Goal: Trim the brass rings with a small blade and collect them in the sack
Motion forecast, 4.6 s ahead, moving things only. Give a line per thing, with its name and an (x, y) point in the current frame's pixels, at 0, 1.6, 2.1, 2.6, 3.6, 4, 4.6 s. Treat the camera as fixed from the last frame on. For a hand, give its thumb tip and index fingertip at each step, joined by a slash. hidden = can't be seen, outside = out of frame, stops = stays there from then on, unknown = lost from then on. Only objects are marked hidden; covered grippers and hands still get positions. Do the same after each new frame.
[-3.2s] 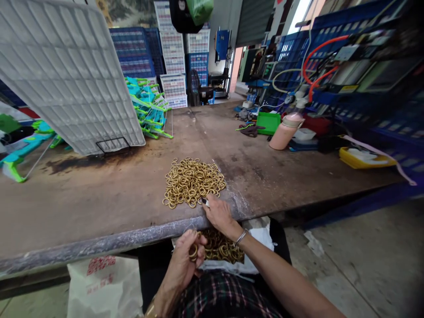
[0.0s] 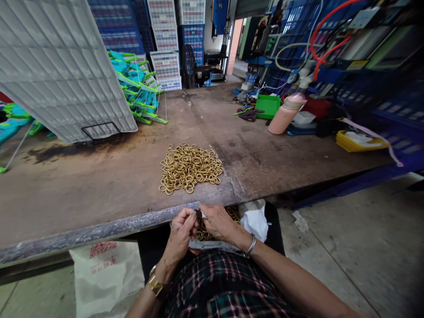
small trimming blade: (201, 215) (213, 178) (214, 186) (215, 196) (207, 204) (205, 207) (217, 186)
brass ring: hidden hidden hidden (207, 200) (201, 203) (201, 206) (201, 207)
right hand: (206, 216)/(200, 216) (211, 183)/(212, 178) unknown

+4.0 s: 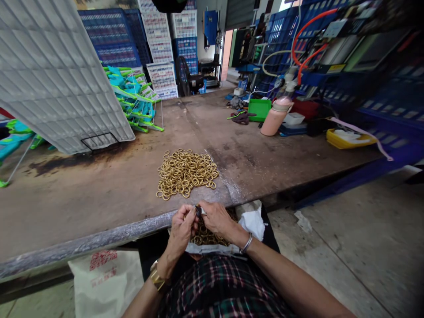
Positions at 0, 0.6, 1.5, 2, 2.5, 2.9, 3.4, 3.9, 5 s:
small trimming blade: (201, 211) (213, 190) (204, 202) (203, 203) (204, 203) (198, 212) (205, 196) (197, 214) (213, 181)
handful of brass rings: (191, 228) (191, 232) (189, 223) (188, 225) (188, 227) (186, 227) (183, 227) hidden (185, 231)
brass ring: hidden hidden (196, 203) (193, 208) (192, 209) (192, 210) (195, 216) (190, 213) (189, 218)
left hand: (196, 208)/(195, 215) (194, 213)/(195, 221) (192, 205)/(192, 207) (193, 209)/(194, 214) (191, 210)/(191, 216) (191, 209)/(191, 217) (192, 217)/(191, 226) (188, 214)/(188, 221) (189, 212)/(190, 217)
right hand: (205, 214)/(199, 211) (217, 194)/(214, 189) (201, 203)/(198, 202) (195, 204)/(196, 211) (198, 203)/(195, 208) (201, 214)/(196, 214) (210, 200)/(205, 199) (203, 217)/(195, 214) (211, 184)/(214, 181)

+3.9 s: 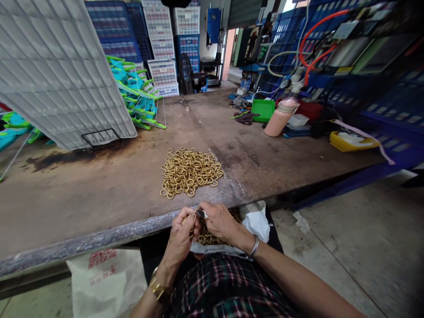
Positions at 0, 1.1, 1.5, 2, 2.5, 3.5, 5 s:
small trimming blade: (203, 214) (218, 181) (218, 182) (211, 202) (211, 197) (208, 201) (206, 202)
brass ring: hidden hidden (213, 184) (202, 206) (201, 207) (199, 210) (204, 220)
left hand: (196, 213)/(195, 221) (196, 211)/(196, 217) (201, 216)/(198, 216) (199, 204)/(200, 208) (198, 208)/(197, 205) (199, 210)/(200, 218) (201, 220)/(202, 230)
right hand: (209, 217)/(201, 213) (216, 183)/(218, 180) (218, 183)/(217, 181) (205, 202)/(205, 204) (203, 202)/(202, 203) (201, 203)/(202, 211) (212, 204)/(207, 203)

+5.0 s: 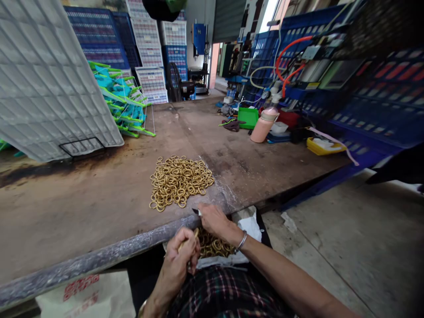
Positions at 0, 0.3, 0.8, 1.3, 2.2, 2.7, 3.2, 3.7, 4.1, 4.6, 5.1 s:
small trimming blade: (197, 212) (204, 194) (212, 190) (216, 203) (208, 217) (210, 216) (202, 227) (199, 218) (186, 192) (192, 193) (196, 204)
handful of brass rings: (183, 246) (197, 259) (201, 242) hidden hidden hidden hidden hidden hidden hidden hidden
brass ring: hidden hidden (205, 190) (205, 206) (201, 225) (200, 223) (199, 227) (205, 231) (184, 228) (178, 230) hidden
brass ring: hidden hidden hidden hidden hidden hidden hidden hidden hidden (186, 193) (186, 205)
left hand: (193, 234)/(194, 244) (202, 239)/(202, 244) (199, 233)/(197, 234) (198, 233)/(195, 232) (201, 223)/(200, 230) (200, 225)/(202, 233) (197, 225)/(200, 234) (202, 233)/(205, 243) (184, 227)/(183, 224) (177, 214)/(177, 219) (184, 203)/(183, 209)
right hand: (204, 214)/(199, 212) (204, 196)/(205, 192) (208, 190)/(206, 192) (208, 203)/(207, 208) (201, 218)/(202, 225) (203, 216)/(201, 223) (206, 230)/(200, 231) (204, 221)/(199, 218) (185, 193)/(184, 188) (187, 192)/(183, 191) (189, 203)/(186, 204)

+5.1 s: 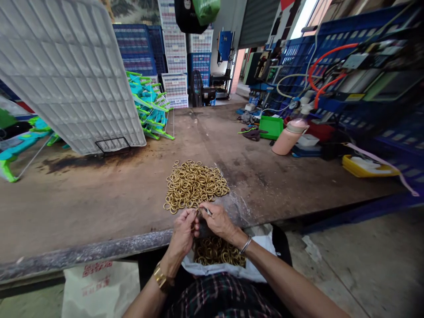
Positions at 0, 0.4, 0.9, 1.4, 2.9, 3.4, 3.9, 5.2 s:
small trimming blade: (208, 212) (208, 211) (205, 218) (205, 216) (210, 209) (213, 210) (217, 216) (203, 215)
brass ring: (198, 212) (198, 213) (199, 216) (201, 221) hidden hidden hidden hidden
brass ring: hidden hidden hidden hidden (198, 209) (202, 216) (207, 221) (213, 238)
left hand: (197, 210)/(195, 216) (199, 214)/(199, 220) (199, 216)/(200, 222) (204, 221)/(202, 230) (196, 208)/(198, 210) (201, 216)/(202, 222) (208, 222)/(207, 229) (211, 237)/(213, 251)
right hand: (202, 209)/(198, 210) (200, 210)/(200, 216) (206, 220)/(202, 222) (210, 219)/(204, 219) (202, 207)/(201, 212) (204, 210)/(207, 220) (209, 217)/(210, 223) (208, 219)/(204, 214)

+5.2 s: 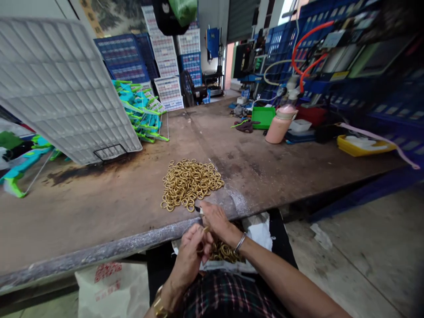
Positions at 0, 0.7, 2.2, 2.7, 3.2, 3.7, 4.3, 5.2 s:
small trimming blade: (199, 210) (202, 202) (208, 213) (207, 221) (202, 224) (193, 203) (205, 199) (204, 210)
small bunch of brass rings: (200, 250) (183, 238) (193, 241) (191, 241) (187, 241) (182, 241) (185, 227) hidden
brass ring: hidden hidden (198, 221) (197, 221) (197, 224) (185, 226) hidden hidden
brass ring: hidden hidden hidden hidden hidden hidden (197, 202) (195, 214)
left hand: (202, 229)/(206, 242) (185, 219)/(185, 224) (197, 222)/(198, 229) (195, 221)/(195, 228) (196, 223)/(195, 233) (183, 222)/(185, 229) (186, 210)/(187, 214) (195, 214)/(196, 222)
right hand: (204, 214)/(201, 210) (200, 204)/(197, 205) (201, 218)/(202, 222) (203, 219)/(202, 226) (208, 228)/(201, 226) (195, 204)/(196, 201) (203, 200)/(200, 200) (196, 210)/(197, 215)

